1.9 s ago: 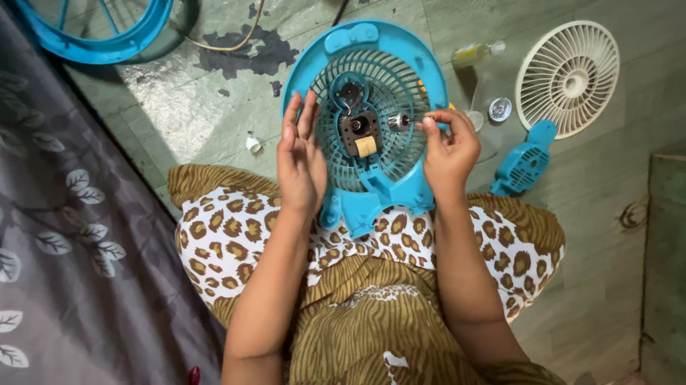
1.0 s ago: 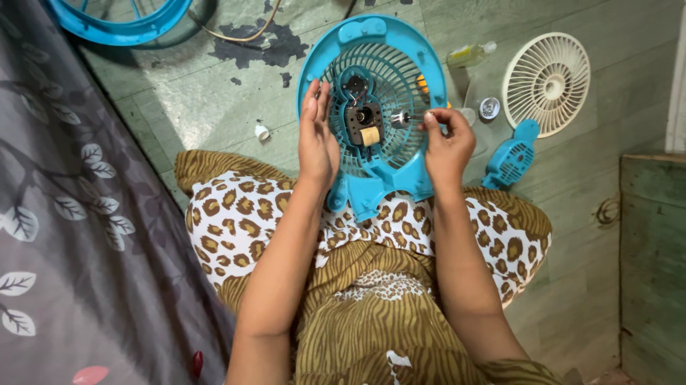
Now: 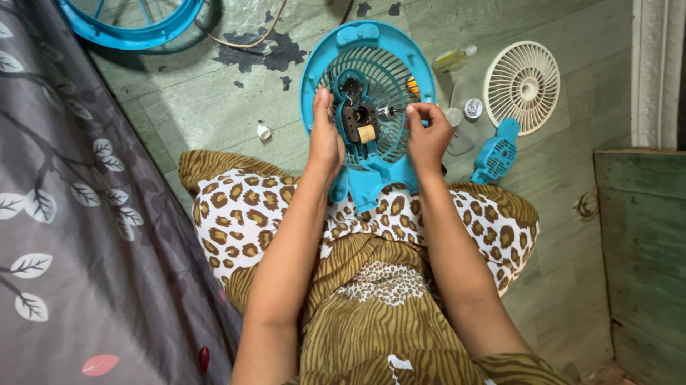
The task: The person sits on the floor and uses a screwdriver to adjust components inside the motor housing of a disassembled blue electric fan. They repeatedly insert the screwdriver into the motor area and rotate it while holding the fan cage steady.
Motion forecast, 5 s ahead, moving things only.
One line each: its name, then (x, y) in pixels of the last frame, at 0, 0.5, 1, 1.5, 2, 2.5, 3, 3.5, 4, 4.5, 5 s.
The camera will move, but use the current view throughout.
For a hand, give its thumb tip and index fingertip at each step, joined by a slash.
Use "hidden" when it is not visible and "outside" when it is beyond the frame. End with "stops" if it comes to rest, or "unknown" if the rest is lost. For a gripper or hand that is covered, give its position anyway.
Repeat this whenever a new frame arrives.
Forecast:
silver rotor with shaft: (387, 111) (395, 118) (391, 126) (394, 131) (392, 128) (385, 134) (386, 142) (383, 145) stops
dark motor stator with yellow coil: (361, 122) (369, 126) (377, 128) (384, 128) (391, 122) stops
left hand: (321, 96)/(323, 86) (384, 140)/(371, 109) (399, 139)/(381, 105) (401, 144)/(390, 112) (396, 141)/(376, 97) (380, 141)/(362, 93) (388, 155)/(386, 105) (379, 156)/(375, 102) (374, 156)/(373, 106) (379, 163)/(381, 105) (375, 155)/(369, 100)
right hand: (411, 108)/(410, 109) (421, 119)/(416, 120) (419, 125)/(414, 127) (424, 129)/(419, 130) (427, 130)/(423, 131) (412, 145)/(416, 142) (401, 151)/(398, 157) (404, 161)/(408, 162) (399, 166)/(406, 166) (398, 159)/(394, 170) (401, 163)/(406, 166)

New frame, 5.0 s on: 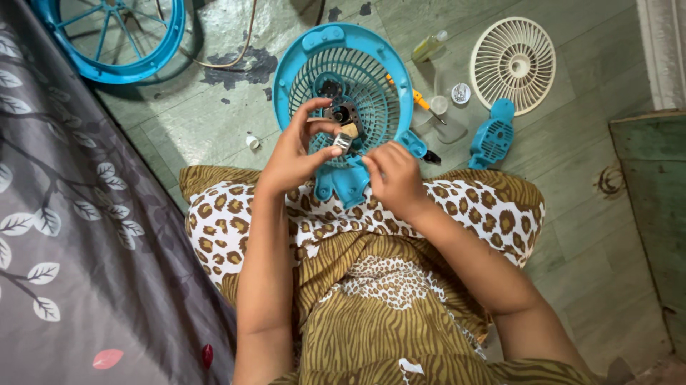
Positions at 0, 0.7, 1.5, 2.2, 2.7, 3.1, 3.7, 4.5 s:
silver rotor with shaft: (343, 142) (343, 141) (345, 150) (358, 115) (344, 115) (341, 114) stops
dark motor stator with yellow coil: (345, 120) (345, 120) (345, 120) (340, 122) (335, 124) (334, 124) (335, 124) (331, 120)
left hand: (341, 154)/(328, 103) (344, 146)/(330, 107) (342, 138)/(333, 119) (305, 95)/(301, 91) (300, 96)/(306, 94) stops
right hand: (367, 159)/(372, 161) (367, 159)/(371, 158) (362, 165)/(368, 164) (379, 115)/(385, 115) (353, 111)/(360, 107) (350, 111)/(356, 109) (343, 114)/(350, 110) (325, 130)/(347, 94)

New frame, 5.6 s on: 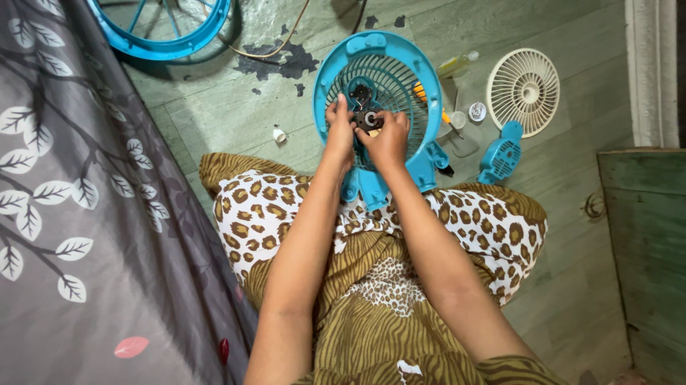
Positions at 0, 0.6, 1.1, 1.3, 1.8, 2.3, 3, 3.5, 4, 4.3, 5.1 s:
silver rotor with shaft: (371, 119) (371, 117) (375, 116) (375, 116) (380, 114) (380, 114) (377, 115) (372, 119) (371, 120) (373, 119) (387, 120)
left hand: (339, 97)/(338, 100) (338, 96)/(336, 101) (340, 96)/(337, 96) (341, 96)/(333, 98) (350, 98)/(337, 99) (353, 102)/(339, 100) (361, 106)/(336, 101) (355, 105)/(332, 101) (360, 105)/(335, 101) (368, 108)/(339, 102) (376, 112)/(350, 94)
right hand: (358, 131)/(377, 117) (360, 131)/(386, 107) (393, 144)/(394, 100) (390, 151)/(387, 98) (390, 145)/(386, 104) (388, 144)/(388, 103) (376, 143)/(386, 108) (361, 125)/(382, 111) (376, 121)/(382, 120) (377, 117)/(382, 117) (393, 112)/(393, 110)

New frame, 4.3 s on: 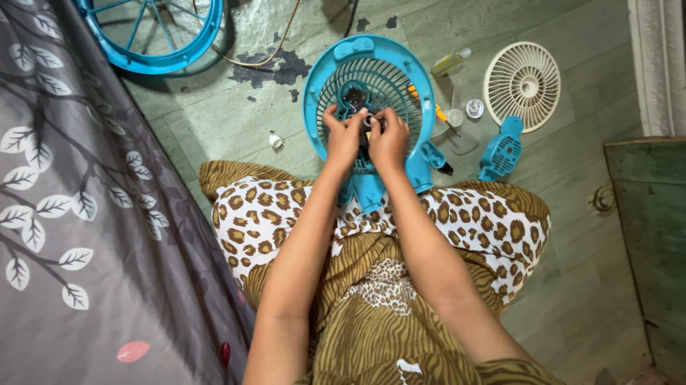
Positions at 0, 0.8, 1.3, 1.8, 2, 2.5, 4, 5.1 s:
silver rotor with shaft: (369, 122) (384, 122) (383, 116) (382, 109) (385, 110) (388, 107) (395, 103) (394, 105)
dark motor stator with yellow coil: (366, 129) (377, 124) (386, 120) (388, 120) (391, 121) (393, 119) (401, 117) (400, 119)
black motor bearing bracket: hidden hidden hidden hidden hidden hidden (366, 121) (377, 101)
left hand: (362, 112)/(334, 107) (370, 116)/(344, 99) (364, 113)/(351, 93) (350, 103)/(342, 82) (346, 122)/(346, 107) (356, 114)/(351, 115) (362, 137)/(353, 124) (366, 98)/(365, 92)
right hand: (373, 120)/(378, 120) (391, 113)/(391, 111) (396, 111)/(390, 112) (402, 109)/(396, 110) (403, 110)/(396, 110) (406, 112)/(399, 106) (412, 110)/(404, 101) (408, 109)/(398, 101)

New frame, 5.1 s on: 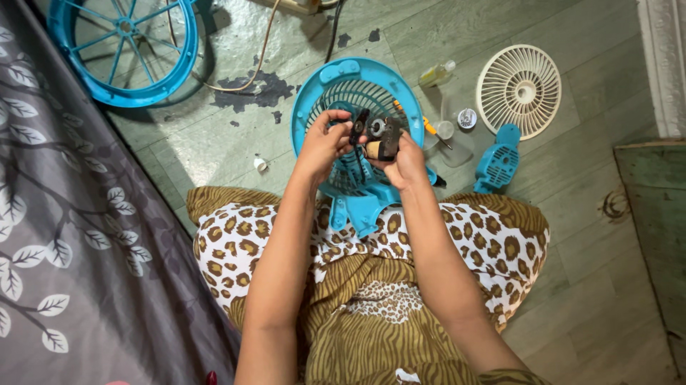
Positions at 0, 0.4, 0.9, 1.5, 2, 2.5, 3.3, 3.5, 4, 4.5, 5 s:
black motor bearing bracket: (359, 126) (357, 129) (361, 130) (364, 132) (363, 123) (367, 134) (368, 129) (369, 129) (370, 132) (372, 133) (354, 120)
left hand: (347, 124)/(346, 118) (352, 131)/(353, 114) (354, 127)/(365, 111) (354, 135)/(362, 109) (367, 134)/(355, 123) (365, 145)/(360, 127) (363, 137)/(359, 119) (363, 137)/(359, 119) (371, 142)/(362, 124) (372, 146)/(363, 123) (354, 129)/(345, 112)
right hand: (392, 131)/(382, 123) (392, 135)/(385, 126) (392, 136)/(386, 130) (395, 135)/(387, 128) (392, 137)/(384, 130) (392, 136)/(380, 125) (385, 137)/(376, 125) (388, 137)/(379, 125) (389, 139)/(379, 129) (389, 141)/(372, 132) (387, 137)/(369, 131)

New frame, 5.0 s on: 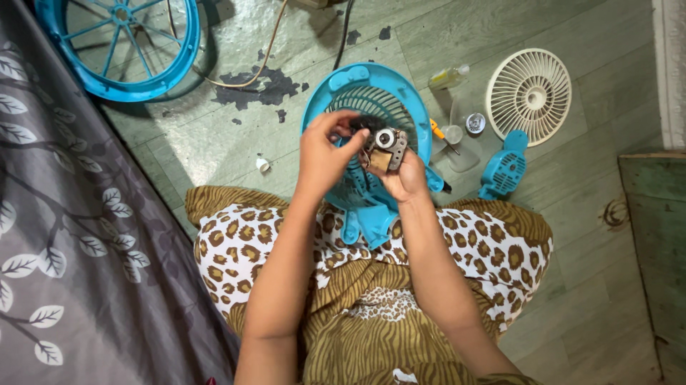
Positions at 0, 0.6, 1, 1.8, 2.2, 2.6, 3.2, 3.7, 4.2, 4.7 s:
silver rotor with shaft: (385, 138) hidden hidden hidden hidden (389, 136) (390, 132) (390, 128) (387, 128) (375, 126)
dark motor stator with yellow coil: (387, 150) (392, 148) (392, 150) (394, 148) (394, 146) (391, 147) (391, 145) (390, 145) (387, 139) (375, 136)
black motor bearing bracket: (366, 125) (386, 137) (386, 138) (382, 134) (383, 134) (390, 136) (382, 132) (383, 128) (375, 132) hidden
left hand: (366, 135)/(357, 116) (383, 148)/(374, 128) (383, 149)/(374, 131) (392, 146)/(374, 126) (394, 146)/(376, 128) (388, 155)/(373, 120) (385, 150)/(371, 125) (375, 165)/(372, 130) (389, 152)/(360, 123) (367, 138)/(347, 119)
right hand: (396, 139)/(377, 132) (397, 143)/(379, 134) (397, 140)/(378, 131) (402, 133)/(396, 115) (407, 134)/(408, 116) (400, 134)/(391, 117) (402, 129)/(403, 110) (404, 130)/(410, 110) (404, 126)/(429, 104) (395, 132)/(432, 102)

